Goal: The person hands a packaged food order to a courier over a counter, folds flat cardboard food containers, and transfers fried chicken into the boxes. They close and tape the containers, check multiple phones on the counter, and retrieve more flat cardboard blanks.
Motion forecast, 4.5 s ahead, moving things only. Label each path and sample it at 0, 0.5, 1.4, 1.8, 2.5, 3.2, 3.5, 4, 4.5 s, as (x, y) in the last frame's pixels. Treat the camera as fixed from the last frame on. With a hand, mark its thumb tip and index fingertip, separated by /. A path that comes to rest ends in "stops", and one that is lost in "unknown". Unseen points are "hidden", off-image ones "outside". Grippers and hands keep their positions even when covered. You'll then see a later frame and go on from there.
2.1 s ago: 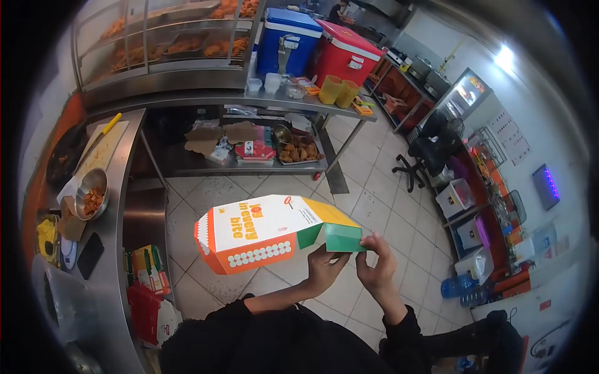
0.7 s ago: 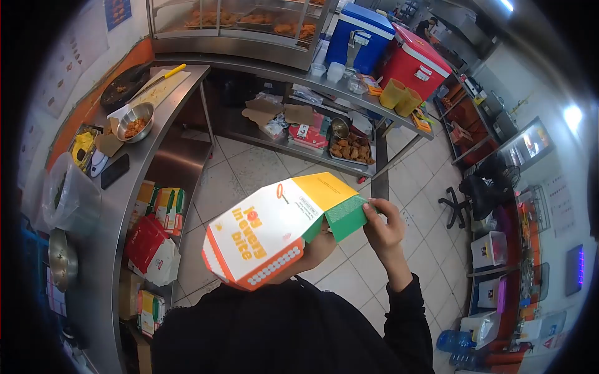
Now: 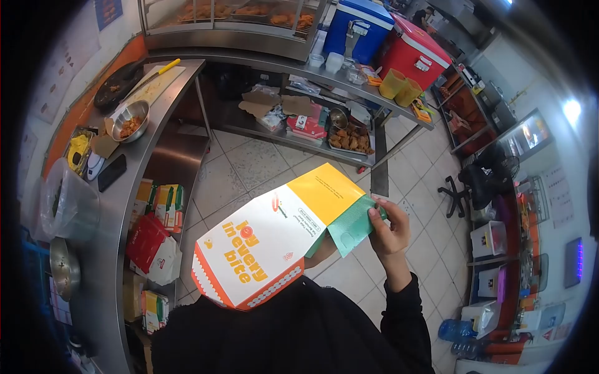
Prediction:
printed orange, white and green cardboard food box: (279, 232) (248, 208) (266, 198) (280, 184) (332, 218) (302, 209) (292, 228) (226, 213) (166, 194)
left hand: (338, 223)/(338, 209) (345, 224)/(346, 206) (356, 235)/(357, 220) (362, 235)/(363, 217) (310, 199)/(315, 198) (298, 221)/(300, 215) (291, 237)/(290, 224) (252, 225)/(246, 218) (189, 209)/(188, 202)
right hand: (369, 212)/(370, 209) (362, 221)/(364, 202) (358, 239)/(362, 228) (373, 226)/(378, 221) (346, 232)/(342, 219) (326, 220)/(327, 212) (320, 218)/(320, 218) (260, 219)/(261, 217) (196, 204)/(193, 197)

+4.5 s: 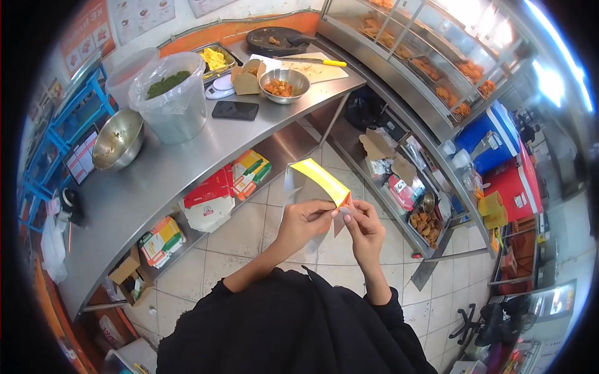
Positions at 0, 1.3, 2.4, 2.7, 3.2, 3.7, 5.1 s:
printed orange, white and green cardboard food box: (320, 187) (394, 129) (386, 92) (387, 91) (387, 98) (392, 114) (330, 187)
left hand: (333, 215)/(334, 209) (407, 149)/(408, 145) (395, 97)/(395, 98) (396, 99)/(397, 101) (402, 110)/(400, 107) (398, 130)/(400, 128) (301, 211)/(292, 208)
right hand: (345, 217)/(345, 209) (411, 152)/(413, 150) (408, 110)/(409, 104) (404, 109)/(406, 108) (408, 107)/(408, 111) (424, 113)/(426, 115) (317, 199)/(317, 200)

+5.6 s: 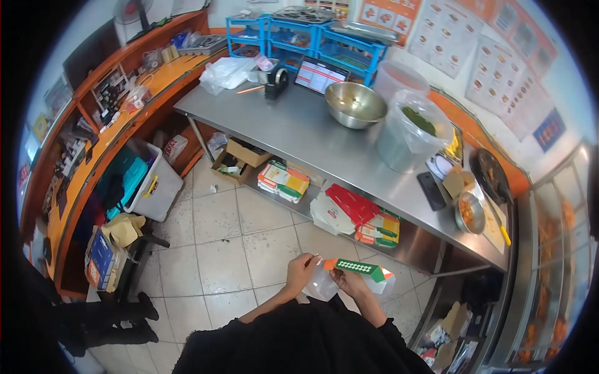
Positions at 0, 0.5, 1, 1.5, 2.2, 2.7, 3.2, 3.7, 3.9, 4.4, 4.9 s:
printed orange, white and green cardboard food box: (351, 273) (333, 173) (339, 134) (316, 111) (305, 115) (310, 139) (351, 180) (379, 238) (392, 242) (453, 216) (473, 200)
left hand: (319, 259)/(314, 261) (289, 166)/(293, 165) (299, 121)/(302, 121) (284, 97)/(287, 93) (287, 113)/(293, 109) (317, 129)/(325, 130) (362, 177)/(364, 173) (396, 239)/(397, 234) (410, 245)/(411, 240) (460, 228)/(464, 225) (473, 213)/(477, 211)
right hand: (337, 263)/(335, 264) (326, 168)/(320, 167) (320, 130)/(322, 128) (304, 116)/(316, 113) (322, 110)/(328, 109) (325, 150)/(331, 140) (366, 189)/(370, 187) (406, 255)/(410, 256) (419, 262)/(422, 263) (468, 233)/(469, 233) (477, 216)/(481, 214)

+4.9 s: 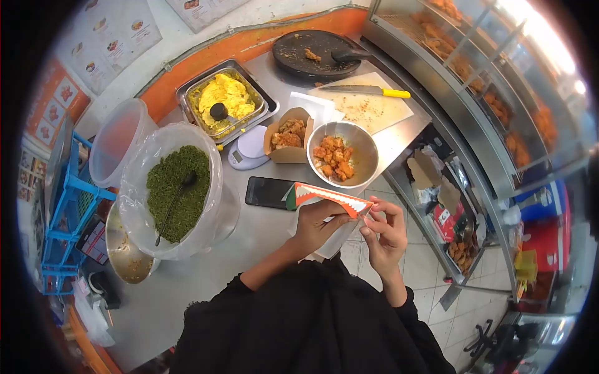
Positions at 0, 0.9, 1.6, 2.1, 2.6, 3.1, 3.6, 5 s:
printed orange, white and green cardboard food box: (329, 206) (394, 172) (388, 183) (344, 210) (334, 226) (343, 216) (348, 210) (350, 189)
left hand: (349, 219)/(351, 210) (402, 168)/(400, 161) (391, 189)/(392, 170) (325, 206)/(322, 197) (308, 219)/(311, 214) (322, 230)/(321, 223) (335, 230)/(332, 221) (334, 209)/(316, 204)
right hand: (360, 228)/(363, 221) (412, 166)/(413, 161) (396, 166)/(406, 159) (346, 192)/(345, 190) (341, 208)/(333, 206) (338, 225)/(335, 208) (341, 221)/(338, 200) (334, 198)/(330, 197)

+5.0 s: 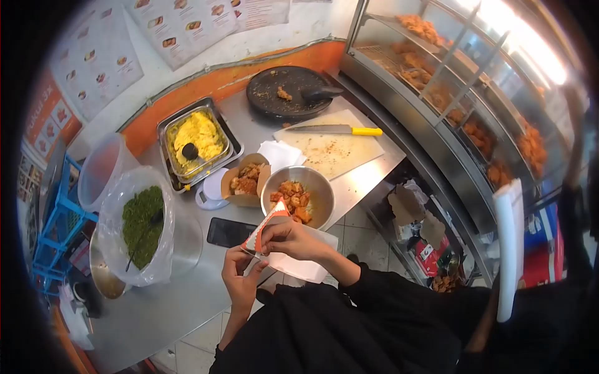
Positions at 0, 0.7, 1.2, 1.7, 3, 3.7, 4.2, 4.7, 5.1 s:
printed orange, white and green cardboard food box: (281, 243) (235, 266) (211, 276) (214, 265) (219, 268) (241, 246) (232, 243) (241, 227) (266, 206)
small steel mixing bowl: (298, 197) (298, 197) (298, 197) (298, 197) (298, 197) (298, 197) (297, 201) (313, 197) (286, 191)
white paper liner: (280, 154) (280, 154) (293, 139) (232, 256) (238, 263) (257, 265) (247, 258) (254, 239) (288, 229)
batch of sauced fried chicken pieces: (294, 200) (294, 200) (294, 200) (294, 200) (294, 200) (294, 200) (291, 203) (313, 194) (287, 175)
left hand: (263, 261)/(248, 255) (209, 272)/(206, 270) (193, 284)/(188, 282) (207, 276)/(197, 270) (212, 278)/(201, 274) (243, 295)/(226, 261) (209, 270)/(233, 245) (221, 252)/(240, 230) (251, 230)/(274, 209)
right hand: (264, 251)/(260, 250) (268, 185)/(265, 183) (303, 135)/(309, 132) (242, 283)/(231, 280) (245, 296)/(235, 285) (246, 295)/(234, 284) (323, 192)/(329, 187) (347, 177)/(348, 187) (335, 173)/(342, 182)

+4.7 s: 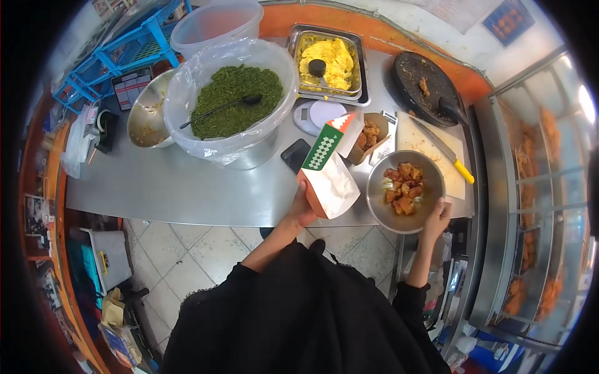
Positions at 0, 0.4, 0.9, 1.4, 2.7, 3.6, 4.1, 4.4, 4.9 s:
printed orange, white and green cardboard food box: (329, 168) (372, 169) (380, 155) (389, 144) (334, 163) (245, 205) (162, 191) (149, 183) (149, 183)
small steel mixing bowl: (405, 192) (428, 179) (433, 172) (458, 171) (450, 148) (400, 111) stops
white paper liner: (335, 187) (378, 204) (393, 203) (403, 196) (323, 202) (268, 233) (179, 217) (162, 207) (162, 207)
brown kraft box of chicken: (370, 136) (370, 136) (370, 136) (370, 136) (370, 136) (370, 133) (355, 166) (231, 200) (198, 178)
batch of sauced fried chicken pieces: (403, 188) (430, 165) (393, 176) (402, 168) (329, 181) (263, 219) (177, 202) (162, 193) (162, 193)
left hand: (297, 177)/(325, 169) (350, 181)/(375, 177) (356, 165)/(392, 161) (361, 158)/(394, 155) (292, 161)/(320, 150) (239, 224)/(253, 203) (155, 216)/(157, 207) (183, 228)/(158, 210) (222, 207)/(182, 181)
right hand: (443, 199)/(436, 207) (475, 200)/(469, 209) (473, 205)/(472, 219) (496, 229)/(499, 236) (477, 180)/(471, 178) (350, 157)/(388, 135) (340, 192)/(387, 173) (244, 225)/(288, 199) (380, 153)/(385, 151)

